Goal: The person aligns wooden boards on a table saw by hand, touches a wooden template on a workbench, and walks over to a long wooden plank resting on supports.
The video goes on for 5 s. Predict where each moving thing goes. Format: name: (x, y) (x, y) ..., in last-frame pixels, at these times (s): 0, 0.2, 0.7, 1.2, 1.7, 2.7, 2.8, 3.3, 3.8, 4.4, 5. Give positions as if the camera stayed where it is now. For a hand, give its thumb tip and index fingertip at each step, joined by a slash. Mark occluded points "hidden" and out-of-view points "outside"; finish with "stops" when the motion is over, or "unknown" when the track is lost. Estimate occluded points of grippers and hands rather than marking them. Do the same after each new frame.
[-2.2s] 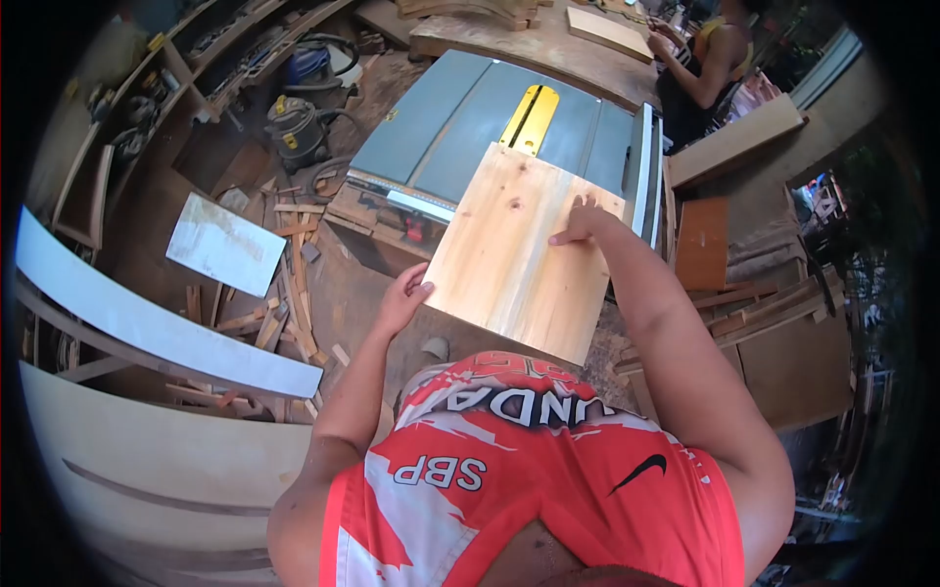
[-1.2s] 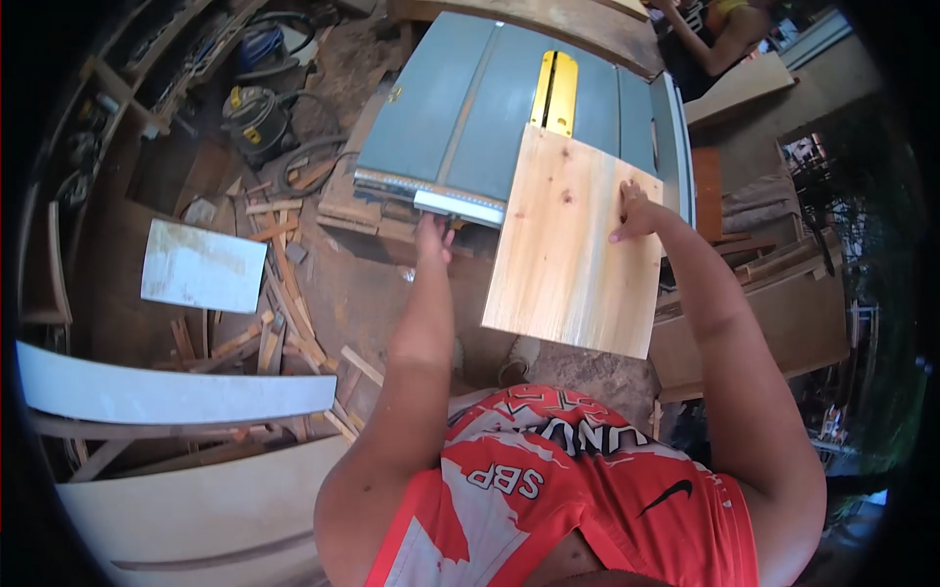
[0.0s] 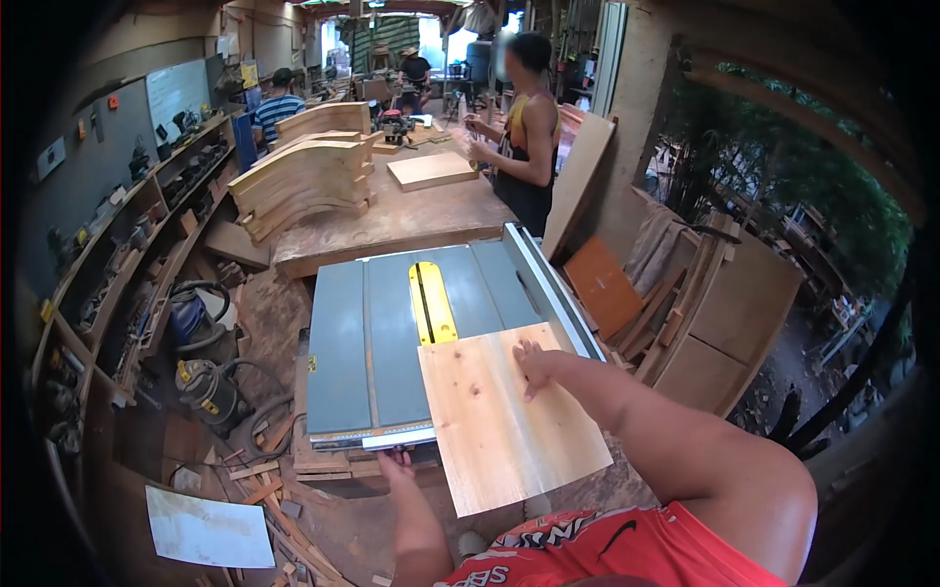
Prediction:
left hand: (376, 443)/(385, 442) (378, 444)/(385, 443) (385, 446)/(387, 444) (383, 446)/(386, 444) (384, 445)/(387, 444) (371, 451)/(385, 447) (372, 452)/(384, 448) (375, 450)/(386, 446) (386, 459)/(388, 457) (393, 424)/(388, 416) (429, 426)/(426, 410)

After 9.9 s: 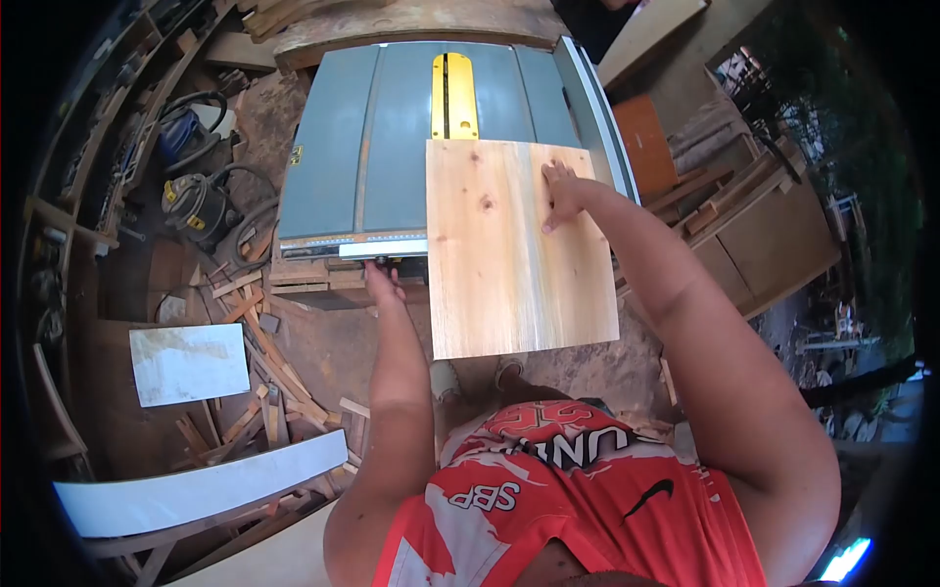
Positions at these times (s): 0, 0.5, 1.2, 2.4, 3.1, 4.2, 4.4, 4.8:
wide knotty pine board: (520, 244) (517, 246) (522, 246) (530, 206) (523, 191) (513, 146) (517, 135) (514, 121)
left hand: (364, 259)/(374, 256) (364, 257)/(375, 257) (454, 364)/(434, 317) (449, 304)/(432, 257) (445, 274)/(428, 234) (358, 287)/(365, 288) (352, 282)/(371, 283) (353, 284)/(378, 279)
right hand: (549, 233)/(547, 165) (550, 231)/(548, 164) (551, 229)/(549, 167) (545, 278)/(543, 208) (528, 275)/(538, 214) (528, 220)/(533, 163) (529, 210)/(533, 155) (526, 191)/(531, 139)

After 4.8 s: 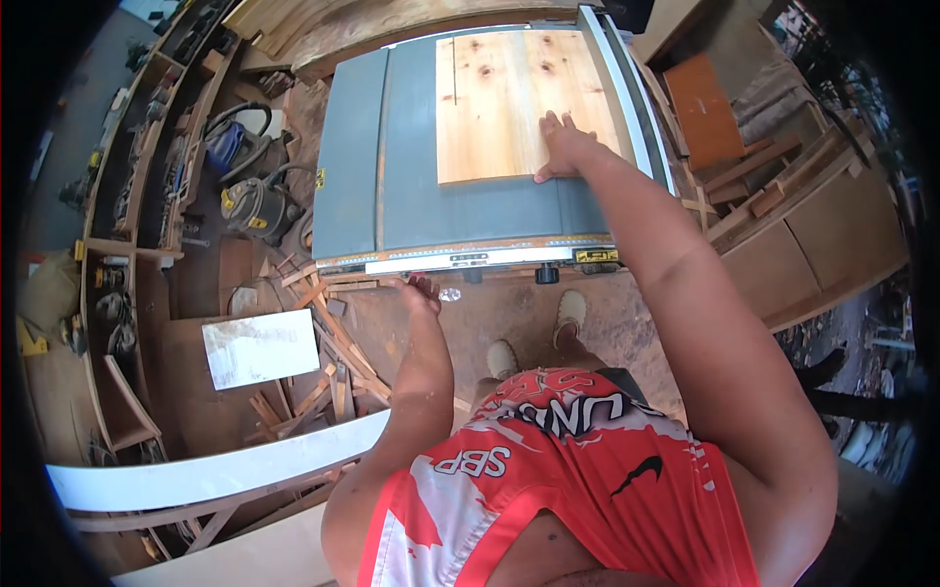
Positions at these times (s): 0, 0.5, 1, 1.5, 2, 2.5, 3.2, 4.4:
wide knotty pine board: (520, 104) (508, 82) (513, 64) (515, 47) (507, 2) outside stops
left hand: (389, 281)/(417, 273) (416, 310)/(438, 309) (395, 283)/(418, 271) (401, 273)/(411, 256) (454, 348)/(451, 349) (516, 379)/(503, 369) (682, 345)/(674, 319) (648, 79)/(633, 54)
right hand: (544, 180)/(546, 120) (537, 153)/(537, 99) (533, 129)/(540, 85) (528, 100)/(537, 63) (525, 28)/(529, 21) (686, 103)/(692, 79) (750, 332)/(749, 326) (776, 179)/(769, 169)

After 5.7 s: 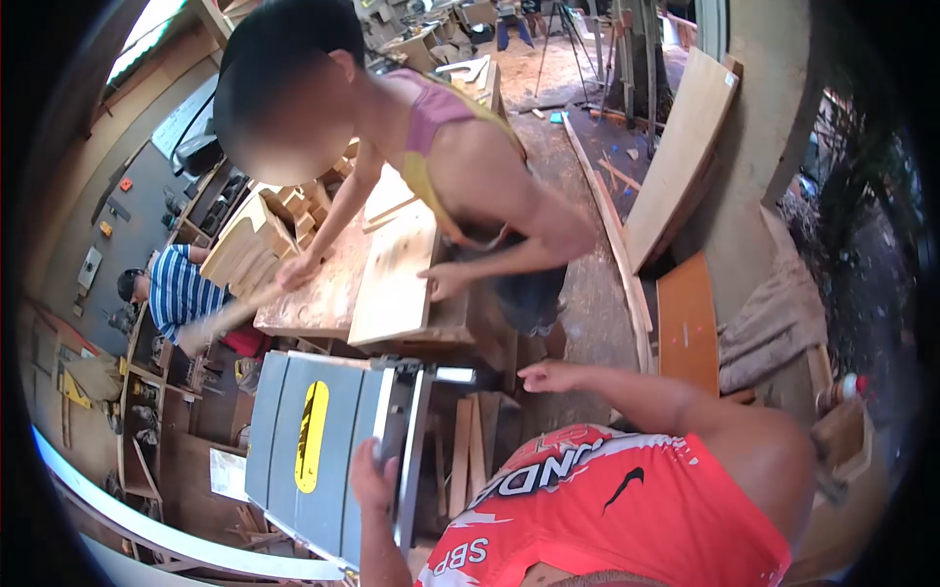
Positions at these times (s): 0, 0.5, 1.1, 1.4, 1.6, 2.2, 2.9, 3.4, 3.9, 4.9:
left hand: (391, 462)/(373, 444) (557, 390)/(539, 370) (580, 376)/(566, 374) (588, 440)/(573, 446) (598, 458)/(584, 465) (555, 401)/(544, 405) (664, 262)/(657, 259) (685, 207)/(681, 209) (644, 161)/(640, 163) (600, 107)/(600, 112)
right hand: (527, 387)/(522, 374) (674, 346)/(675, 339) (694, 348)/(692, 350) (670, 323)/(669, 325) (659, 318)/(658, 320) (673, 323)/(673, 322) (690, 253)/(689, 244) (747, 96)/(748, 88) (752, 108)/(753, 103) (723, 38)/(732, 51)

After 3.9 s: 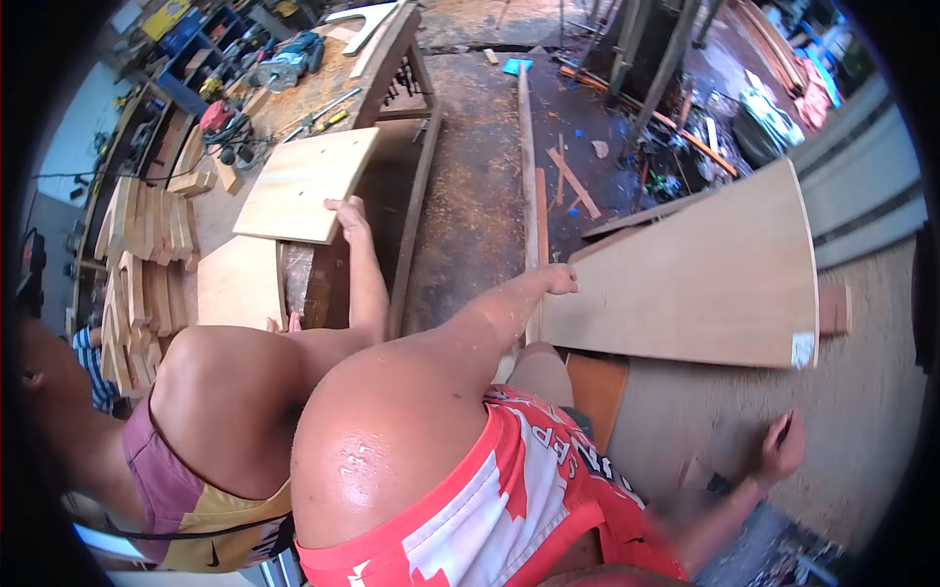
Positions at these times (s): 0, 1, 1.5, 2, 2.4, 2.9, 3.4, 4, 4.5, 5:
left hand: (577, 296)/(573, 281) (549, 134)/(549, 137) (455, 61)/(453, 65) (435, 36)/(430, 43) (434, 9)/(427, 17) outside outside/(397, 3) outside/(394, 2) (400, 5)/(383, 6) (402, 5)/(381, 5)
right hand: (787, 417)/(797, 410) (877, 326)/(863, 323) (551, 10)/(553, 7) outside outside outside outside outside outside outside

